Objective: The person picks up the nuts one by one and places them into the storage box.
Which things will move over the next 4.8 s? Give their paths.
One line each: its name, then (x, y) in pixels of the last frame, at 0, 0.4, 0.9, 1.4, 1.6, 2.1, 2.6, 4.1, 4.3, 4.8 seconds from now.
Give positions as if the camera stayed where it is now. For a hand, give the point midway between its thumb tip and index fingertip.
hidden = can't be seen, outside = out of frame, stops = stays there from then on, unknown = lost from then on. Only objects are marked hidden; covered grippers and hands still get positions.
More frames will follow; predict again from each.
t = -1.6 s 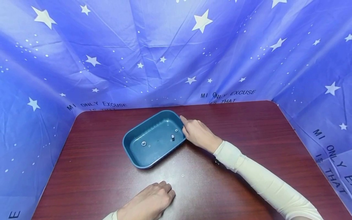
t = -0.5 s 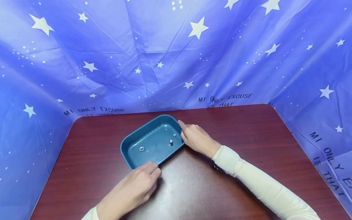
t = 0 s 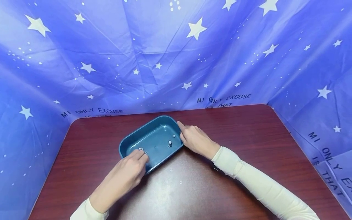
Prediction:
left hand: (148, 164) (145, 159) (142, 156) (139, 154) (138, 154) (139, 151) (140, 151) (130, 142) stops
right hand: (184, 127) (185, 128) (184, 128) (185, 128) (185, 128) (185, 128) (186, 130) (186, 130) (187, 131) (190, 138)

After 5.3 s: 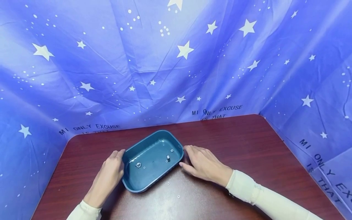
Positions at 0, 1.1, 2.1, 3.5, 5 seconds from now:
right hand: (187, 158) (185, 177) (182, 190) (182, 202) (188, 199)

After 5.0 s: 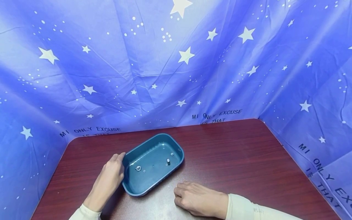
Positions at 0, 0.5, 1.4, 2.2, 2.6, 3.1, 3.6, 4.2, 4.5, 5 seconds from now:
right hand: (188, 203) (187, 204) (186, 205) (184, 201) (183, 193) (183, 183) (183, 178) (181, 174) (180, 173) (178, 170)

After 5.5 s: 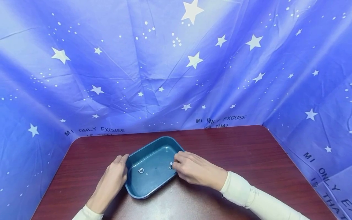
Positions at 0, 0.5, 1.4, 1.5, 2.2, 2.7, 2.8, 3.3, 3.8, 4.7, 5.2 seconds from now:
right hand: (181, 170) (181, 169) (180, 162) (180, 162) (179, 158) (176, 157) (176, 156) (174, 154) (173, 153) (176, 149) (179, 147)

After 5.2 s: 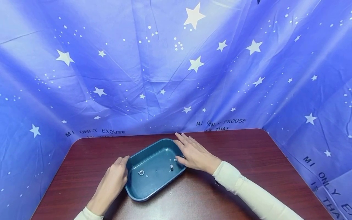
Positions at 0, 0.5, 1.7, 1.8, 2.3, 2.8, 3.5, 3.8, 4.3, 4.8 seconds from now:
left hand: (131, 162) (130, 162) (135, 164) (135, 164) (141, 166) (147, 167) (159, 174) (165, 179) (172, 188) (175, 193)

